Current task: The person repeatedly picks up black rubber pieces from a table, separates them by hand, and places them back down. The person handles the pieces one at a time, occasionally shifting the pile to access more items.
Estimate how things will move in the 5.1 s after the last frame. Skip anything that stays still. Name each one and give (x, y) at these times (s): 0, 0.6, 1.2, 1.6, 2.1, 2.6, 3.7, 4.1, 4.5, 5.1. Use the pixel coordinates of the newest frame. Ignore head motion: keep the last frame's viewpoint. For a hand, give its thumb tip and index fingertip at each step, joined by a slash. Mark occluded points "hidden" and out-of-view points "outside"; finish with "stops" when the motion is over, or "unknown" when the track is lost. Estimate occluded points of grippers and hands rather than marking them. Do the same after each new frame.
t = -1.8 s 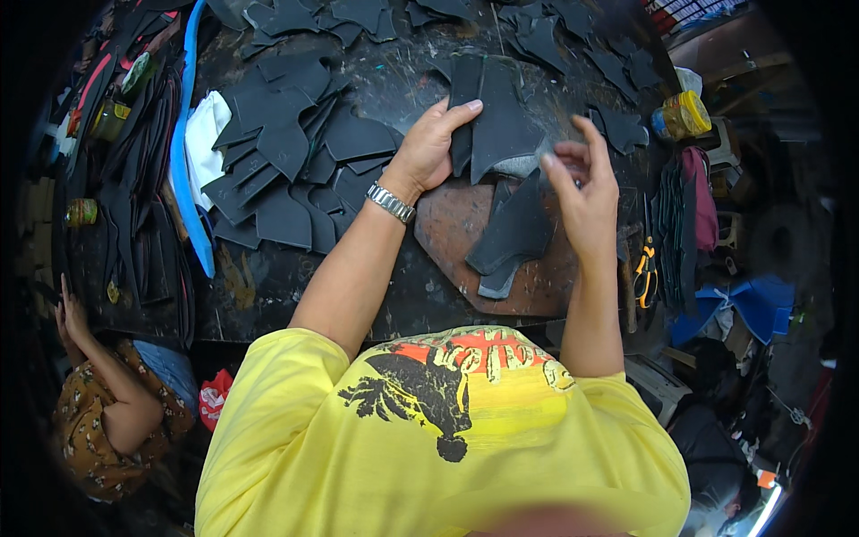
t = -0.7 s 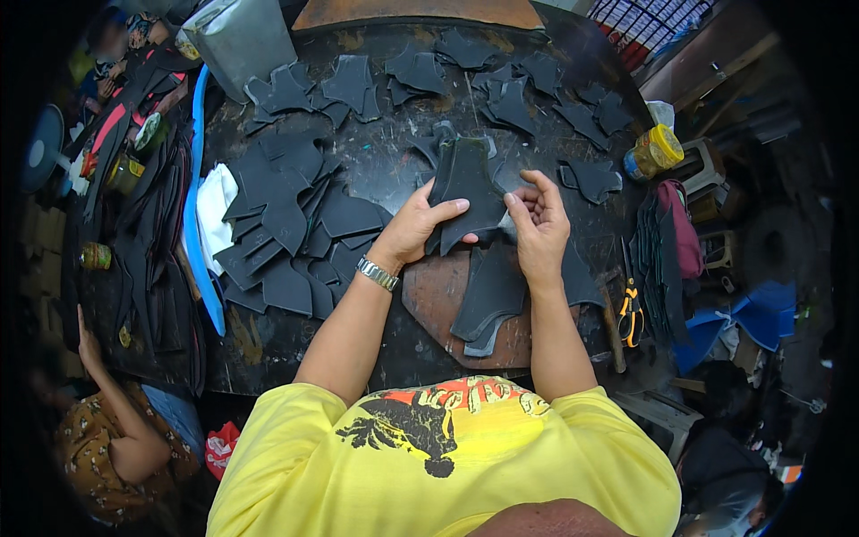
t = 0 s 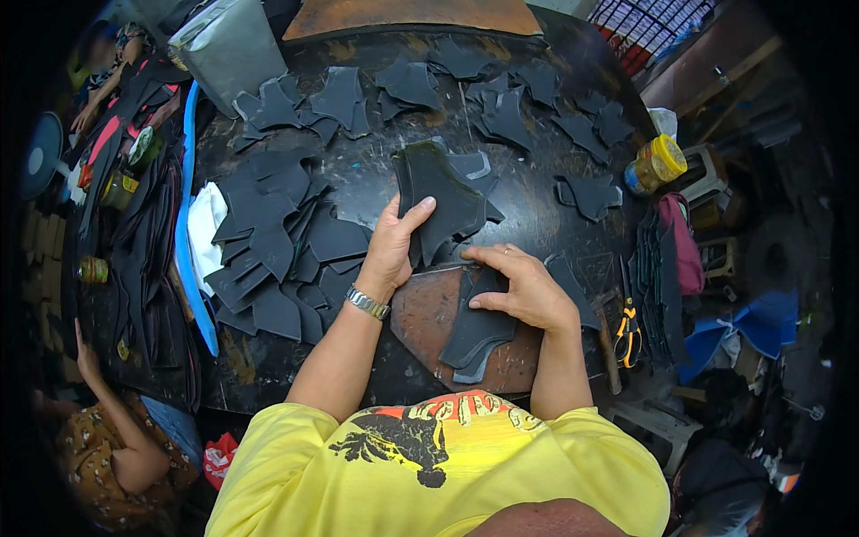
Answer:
small stack of black rubber cutouts: (438, 199) (431, 198) (414, 197) (364, 172) (397, 128) hidden (454, 159) stops
black three-pointed rubber piece: (570, 286) (570, 286) (570, 286) (570, 286) (570, 286) (570, 286) (558, 283) (545, 247) (461, 228) (452, 232)
stack of gray-edged black rubber cutouts: (479, 325) (479, 325) (479, 325) (479, 325) (479, 325) (479, 325) (494, 327) (462, 271) (429, 272) (427, 275)
black rubber piece with green underside: hidden (467, 205) (467, 205) (467, 205) (467, 206) hidden (529, 240) stops
left hand: (429, 199)/(432, 185) (424, 201)/(423, 184) (398, 189)/(409, 183) (343, 172)/(359, 163) (391, 135)/(385, 115) (438, 133)/(438, 116) (489, 320)/(492, 275) (464, 250)/(436, 184) (411, 236)/(423, 193) (394, 218)/(433, 206)
right hand: (476, 301)/(470, 252) (475, 304)/(464, 270) (474, 305)/(462, 275) (466, 247)/(479, 189) (435, 206)/(435, 148) (485, 213)/(482, 164) (556, 289)/(577, 248) (560, 248)/(571, 205) (474, 217)/(473, 189) (469, 239)/(472, 196)

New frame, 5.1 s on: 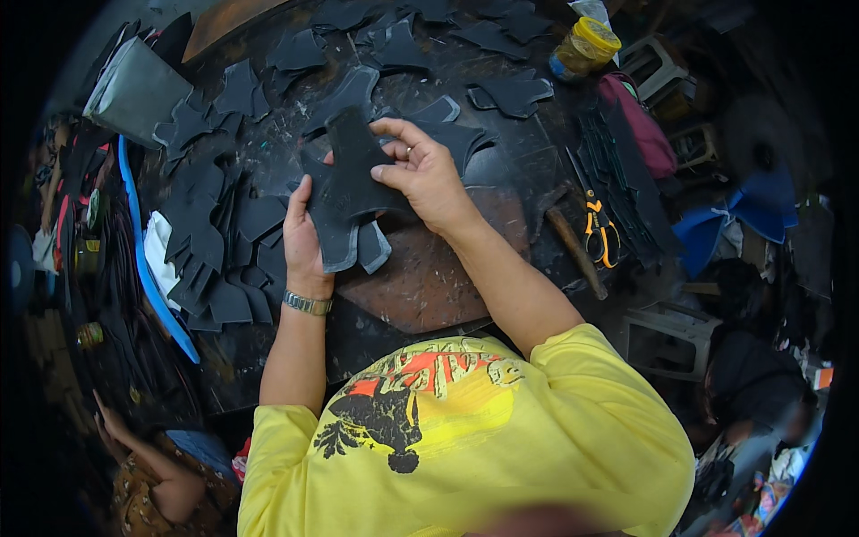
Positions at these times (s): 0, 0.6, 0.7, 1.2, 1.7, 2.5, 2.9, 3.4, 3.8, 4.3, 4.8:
black three-pointed rubber piece: (354, 172) (336, 175) (339, 173) (349, 176) (352, 177) (353, 181) (355, 177) (359, 177) stops
stack of gray-edged black rubber cutouts: (344, 222) (340, 229) (342, 227) (346, 234) stops
black curved rubber piece: (515, 95) (515, 95) (515, 95) (512, 93) (554, 93) (522, 180) (522, 180) (522, 180) (516, 189) (516, 90) (501, 85)
black gray-edged rubber piece: hidden hidden hidden (483, 95) (483, 95) (506, 101) (556, 153) (546, 191) (548, 194) (544, 103) (534, 98)
left hand: (302, 179)/(337, 155) (325, 185)/(339, 176) (326, 184)/(340, 175) (335, 187)/(351, 179) (333, 187)/(350, 181) (340, 193)/(353, 186) stops
right hand: (374, 173)/(367, 131) (435, 116)/(443, 66) (482, 89)/(485, 43) (526, 99)/(516, 61) (572, 83)/(572, 47) (523, 101)/(516, 67) (575, 153)/(565, 125) (564, 191)/(559, 172) (564, 189)/(559, 172) (558, 107)/(561, 93) (547, 93)/(549, 87)

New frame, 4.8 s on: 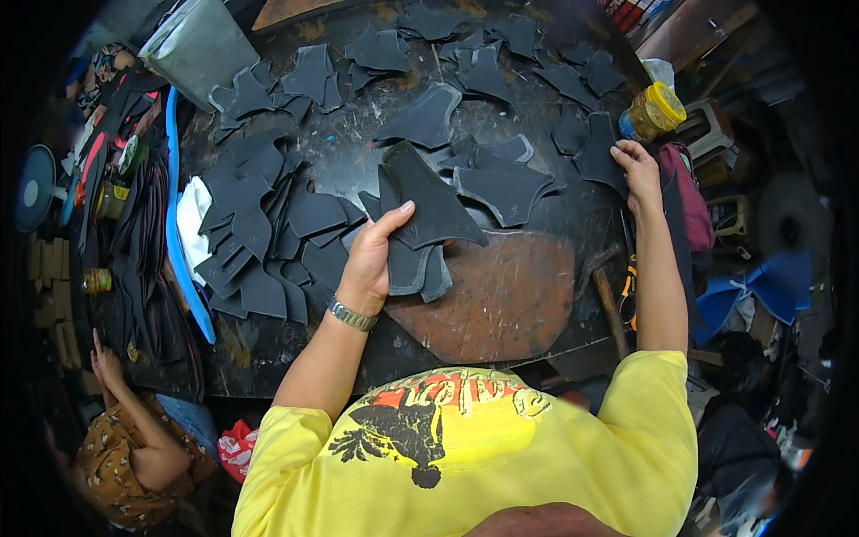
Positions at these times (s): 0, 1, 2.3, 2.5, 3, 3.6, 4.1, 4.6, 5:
black three-pointed rubber piece: (425, 201) (422, 201) (455, 241) (474, 260) hidden hidden hidden hidden hidden
stack of gray-edged black rubber cutouts: (411, 258) (410, 259) (445, 280) (460, 294) (629, 194) (624, 207) stops
black gray-edged rubber piece: (600, 154) (603, 182) stops
left hand: (403, 204)/(423, 202) (398, 203)/(422, 202) (423, 200)/(462, 188) (470, 227)/(482, 199) (439, 335)/(447, 318) (419, 323)/(424, 312) (313, 312)/(316, 301) (270, 204)/(243, 187) (284, 212)/(253, 191)
right hand: (610, 150)/(612, 143) (617, 189)/(620, 169) (474, 245)/(473, 203) (482, 273)/(479, 226) (633, 212)/(653, 185) (477, 296)/(479, 263) (380, 231)/(383, 202) (282, 150)/(304, 118) (297, 166)/(311, 131)

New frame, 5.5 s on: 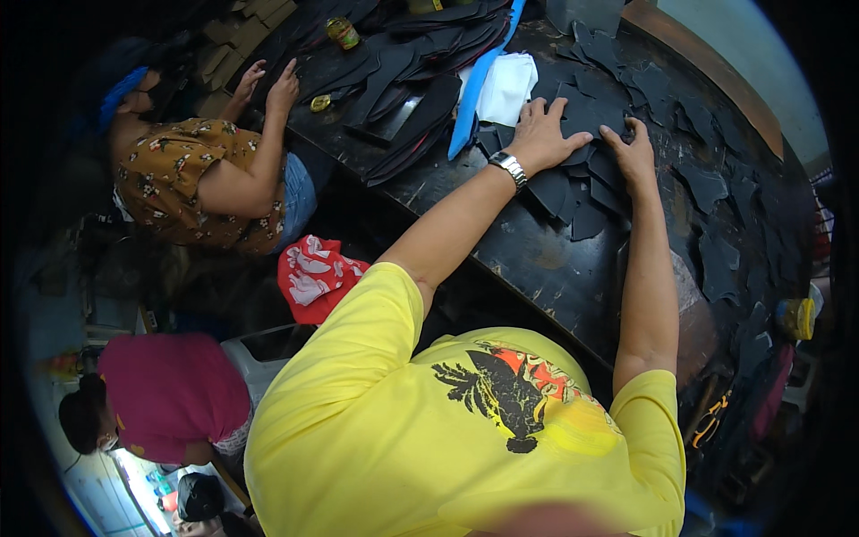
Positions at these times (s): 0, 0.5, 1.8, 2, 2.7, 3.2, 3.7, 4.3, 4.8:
black notched rubber panel: hidden hidden (561, 78) (572, 22) (651, 192) (651, 214) stops
black pointed rubber panel: hidden (600, 145) (648, 146) (652, 149) (675, 158) (675, 188) (668, 188) (670, 181) (671, 176)
left hand: (586, 138)/(559, 99) (590, 151)/(568, 109) (566, 72)/(555, 51) (565, 20)/(551, 6) (662, 173)/(666, 143) (658, 196)/(662, 166) (654, 200)/(658, 170) (655, 191)/(657, 165) (656, 191)/(658, 166)
right hand: (600, 128)/(626, 120) (607, 134)/(627, 126) (646, 183)/(659, 172) (656, 176)/(669, 170) (658, 205)/(662, 189) (658, 210)/(681, 184) (660, 204)/(681, 185) (662, 203)/(678, 187) (693, 268)/(723, 238)

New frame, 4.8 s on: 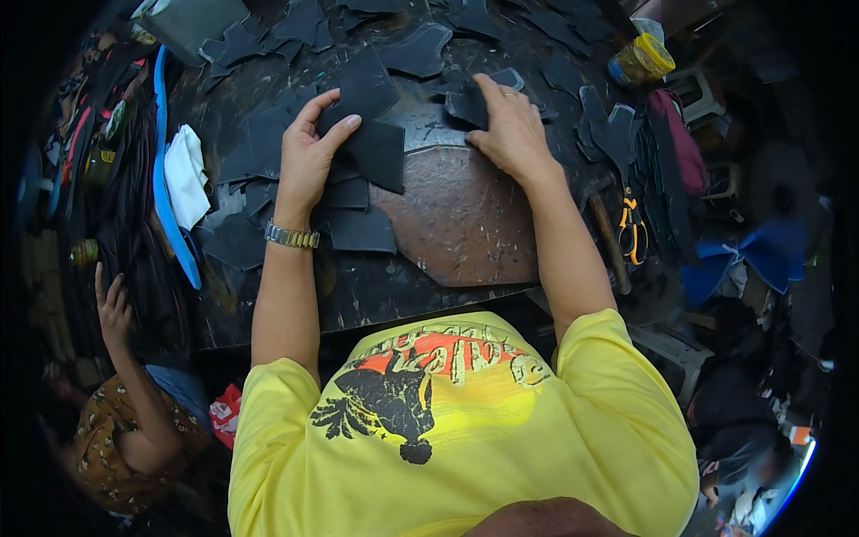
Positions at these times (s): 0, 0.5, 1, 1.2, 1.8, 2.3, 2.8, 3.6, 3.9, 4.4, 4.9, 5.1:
black notched rubber panel: (368, 145) (371, 146) (372, 147) (372, 147) (373, 148) (368, 145) (375, 148) (390, 163) (389, 163) (398, 174) (405, 182) (405, 182)
black pointed rubber panel: (361, 89) (364, 87) (367, 87) (367, 87) (366, 90) (363, 86) (375, 89) (393, 102) (393, 103) (411, 118) (420, 126) (421, 127)
black rubber piece with green underside: (483, 107) (538, 83) (492, 91) (502, 83) (495, 90) (466, 90) (450, 110) (458, 104) (457, 105) hidden hidden hidden
left hand: (356, 119)/(344, 93) (355, 118)/(345, 94) (356, 120)/(345, 95) (356, 119)/(346, 95) (356, 121)/(344, 98) (353, 121)/(343, 95) (361, 122)/(351, 93) (374, 132)/(367, 105) (373, 135)/(365, 107) (388, 145)/(384, 117) (397, 154)/(394, 124) (397, 155)/(394, 125)
right hand: (473, 131)/(480, 75) (540, 83)/(541, 74) (494, 100)/(503, 75) (507, 94)/(514, 76) (496, 97)/(504, 80) (447, 119)/(463, 63) (448, 134)/(446, 80) (436, 109)/(443, 78) (437, 107)/(445, 77) (441, 99)/(441, 72) (437, 112)/(434, 82) (439, 105)/(438, 77)

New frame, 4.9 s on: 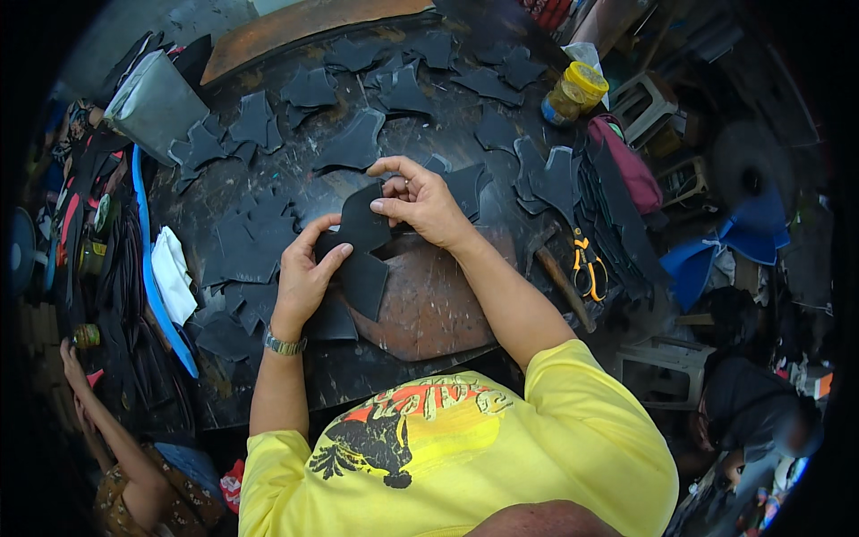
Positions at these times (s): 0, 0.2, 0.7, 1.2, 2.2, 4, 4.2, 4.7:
black notched rubber panel: (358, 273) (359, 272) (361, 275) (368, 281) stops
black pointed rubber panel: (364, 219) (365, 219) (371, 224) (378, 227) (383, 231) stops
black flared rubber piece: (404, 93) (404, 93) (404, 93) (404, 93) (404, 93) (402, 93) (406, 91) (420, 110)
left hand: (348, 247)/(342, 219) (348, 249)/(342, 220) (353, 251)/(347, 224) (362, 253)/(358, 224) (366, 257)/(361, 228) (369, 266)/(365, 236) (369, 260)/(364, 229) (368, 259)/(364, 228)
right hand: (375, 204)/(370, 174) (377, 196)/(373, 168) (379, 200)/(376, 170) (386, 206)/(379, 175) (416, 166)/(423, 160) (407, 109)/(391, 88) (425, 106)/(401, 84) (428, 134)/(414, 99)

